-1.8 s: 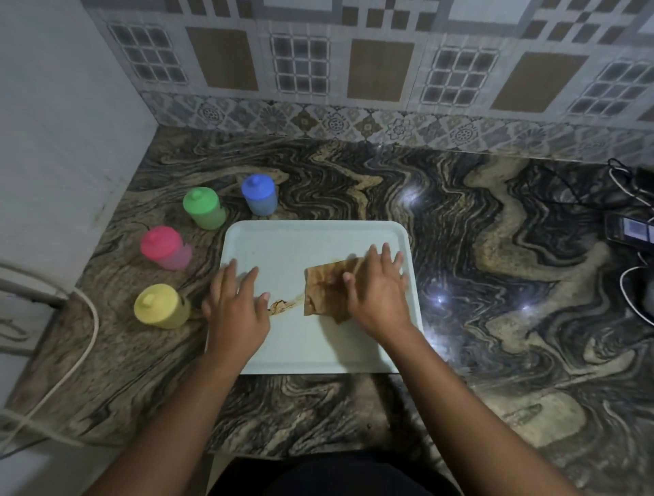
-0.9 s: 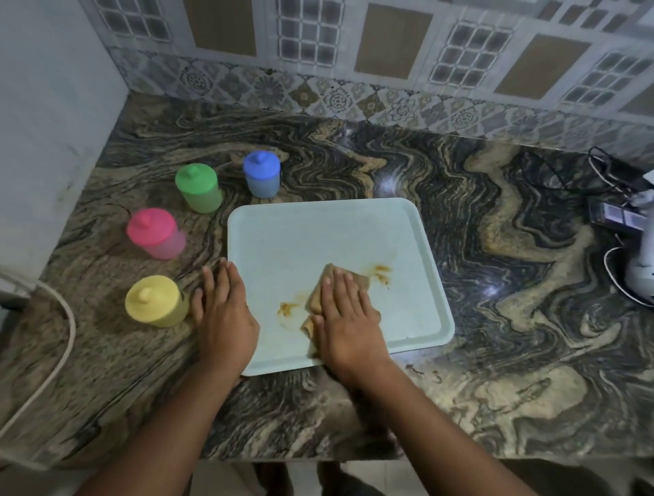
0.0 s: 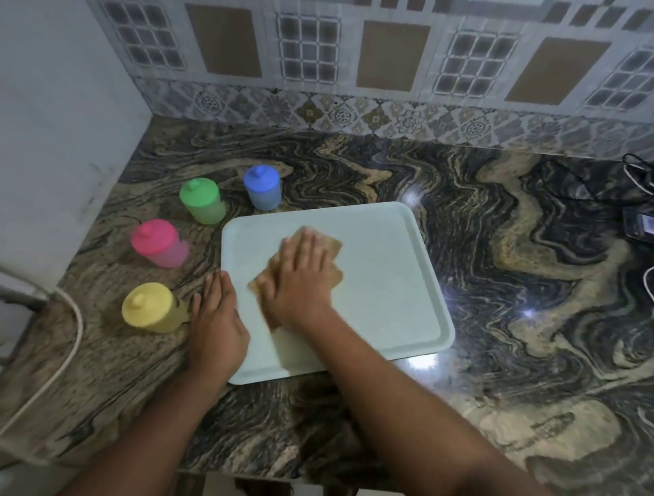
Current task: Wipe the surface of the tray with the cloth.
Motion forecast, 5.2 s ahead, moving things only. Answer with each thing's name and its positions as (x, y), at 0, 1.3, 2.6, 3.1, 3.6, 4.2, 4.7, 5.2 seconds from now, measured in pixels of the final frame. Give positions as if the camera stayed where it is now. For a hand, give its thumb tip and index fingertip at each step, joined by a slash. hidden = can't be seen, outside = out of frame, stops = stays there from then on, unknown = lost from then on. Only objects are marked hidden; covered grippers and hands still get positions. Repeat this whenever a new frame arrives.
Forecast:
brown cloth: (296, 276) (330, 317) (370, 316) (280, 309) (280, 263) (341, 250) (374, 267) (390, 294)
right hand: (270, 273)/(299, 238) (304, 337)/(315, 294) (346, 323)/(358, 277) (259, 325)/(248, 289) (259, 268)/(258, 237) (309, 251)/(339, 219) (345, 261)/(378, 232) (363, 291)/(391, 255)

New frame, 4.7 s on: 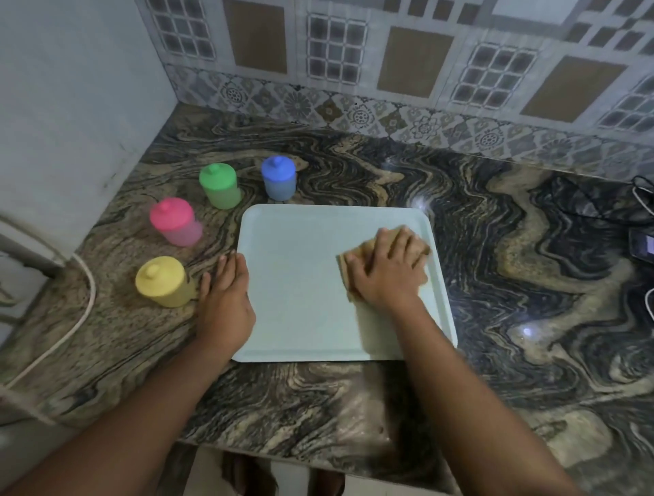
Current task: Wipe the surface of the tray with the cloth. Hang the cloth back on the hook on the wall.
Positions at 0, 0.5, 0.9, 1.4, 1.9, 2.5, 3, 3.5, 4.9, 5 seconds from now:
brown cloth: (380, 264) (395, 291) (310, 307) (289, 275) (338, 249) (338, 301) (330, 309) (343, 303) (145, 102) (77, 32)
pale blue plastic tray: (341, 280) (342, 283) (341, 283) (343, 280) (343, 282) (353, 295) stops
left hand: (237, 293)/(237, 260) (237, 295)/(238, 259) (236, 293)/(235, 257) (240, 290)/(236, 258) (237, 293)/(238, 258) (245, 291)/(249, 253) (265, 280)/(266, 264) (320, 301)/(307, 294) (76, 91)/(74, 76) outside
right hand: (353, 255)/(387, 231) (368, 285)/(397, 253) (283, 325)/(295, 276) (260, 282)/(268, 245) (306, 248)/(337, 216) (306, 312)/(331, 262) (331, 286)/(337, 262) (342, 267)/(336, 258) (241, 70)/(197, 41) (186, 8)/outside

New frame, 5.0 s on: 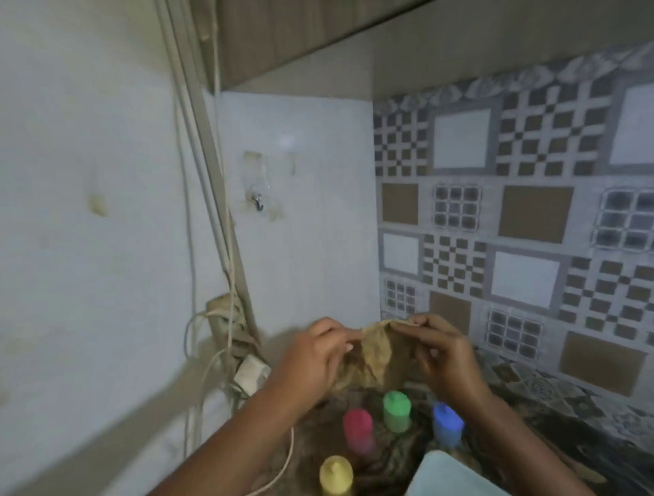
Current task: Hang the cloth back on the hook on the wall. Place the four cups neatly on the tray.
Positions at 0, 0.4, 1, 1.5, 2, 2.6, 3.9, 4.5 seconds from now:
brown cloth: (376, 356) (290, 240) (262, 228) (268, 234) (271, 235) (269, 230) hidden hidden
yellow lidded cup: (336, 479) (336, 479) (336, 479) (336, 479) (336, 479) (336, 479) (340, 473) (358, 444)
pink lidded cup: (359, 430) (359, 430) (359, 430) (359, 430) (359, 430) (359, 430) (356, 424) (388, 413)
left hand: (345, 345)/(359, 335) (290, 231)/(276, 229) (230, 244)/(240, 214) (262, 248)/(263, 242) (265, 282)/(269, 293) (278, 302)/(283, 303) (349, 494)/(337, 448) (364, 459)/(353, 417)
right hand: (417, 339)/(394, 323) (307, 226)/(315, 229) (285, 205)/(269, 202) (275, 232)/(267, 226) (298, 259)/(292, 256) (305, 278)/(299, 273) (363, 436)/(358, 414) (390, 430)/(395, 397)

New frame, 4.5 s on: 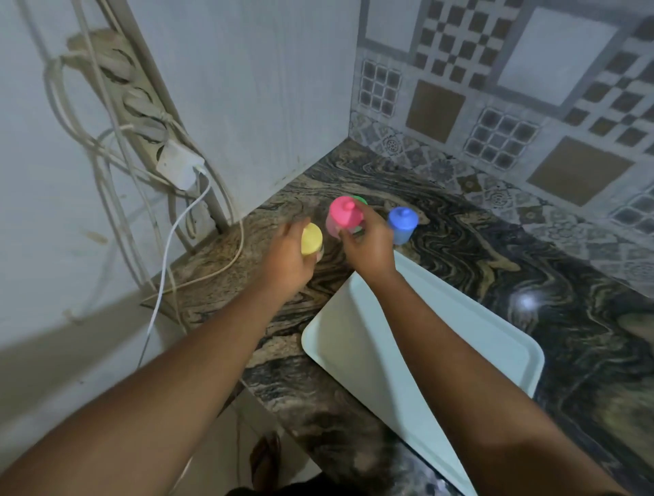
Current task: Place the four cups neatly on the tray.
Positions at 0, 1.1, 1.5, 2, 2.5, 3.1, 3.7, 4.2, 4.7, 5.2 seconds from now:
yellow lidded cup: (310, 242) (394, 260) (394, 257) stops
pink lidded cup: (344, 217) (433, 281) (421, 273) stops
green lidded cup: (360, 201) (360, 201) (360, 201) (360, 201) (355, 211) (360, 209) (463, 250) (457, 298) (456, 297) (451, 296)
blue lidded cup: (402, 224) (402, 224) (402, 224) (402, 224) (400, 219) (403, 220) (495, 270) (489, 314) (486, 315) (485, 318)
left hand: (315, 255)/(307, 219) (393, 277)/(397, 247) (393, 277)/(400, 241) (380, 243)/(376, 194) (358, 224)/(353, 189) (363, 219)/(362, 194) (469, 266)/(464, 236) (467, 315)/(464, 284) (463, 316)/(465, 284) (431, 265)/(431, 232)
right hand: (344, 232)/(354, 202) (421, 290)/(438, 267) (413, 286)/(439, 258) (424, 259)/(466, 237) (387, 218)/(418, 193) (391, 223)/(412, 208) (477, 275)/(507, 258) (478, 318)/(501, 304) (474, 321)/(502, 302) (513, 352)/(556, 336)

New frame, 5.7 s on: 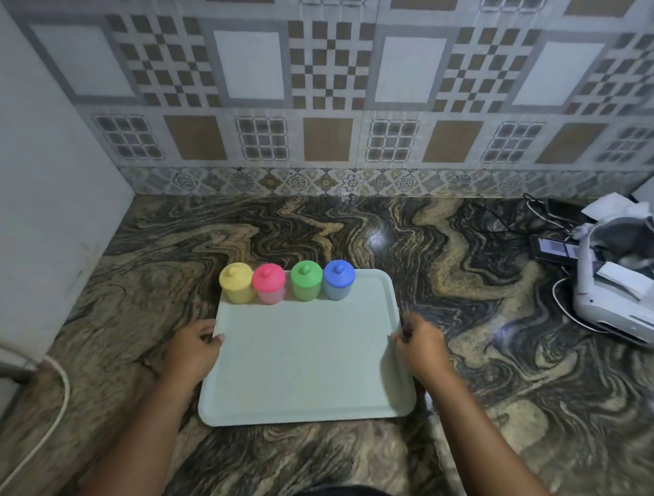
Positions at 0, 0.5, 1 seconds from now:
pale blue plastic tray: (307, 344) (308, 341) (309, 266)
left hand: (222, 337)/(215, 324) (219, 340)/(216, 327) (229, 259)/(225, 250)
right hand: (397, 337)/(400, 322) (398, 336)/(401, 337) (393, 265)/(391, 265)

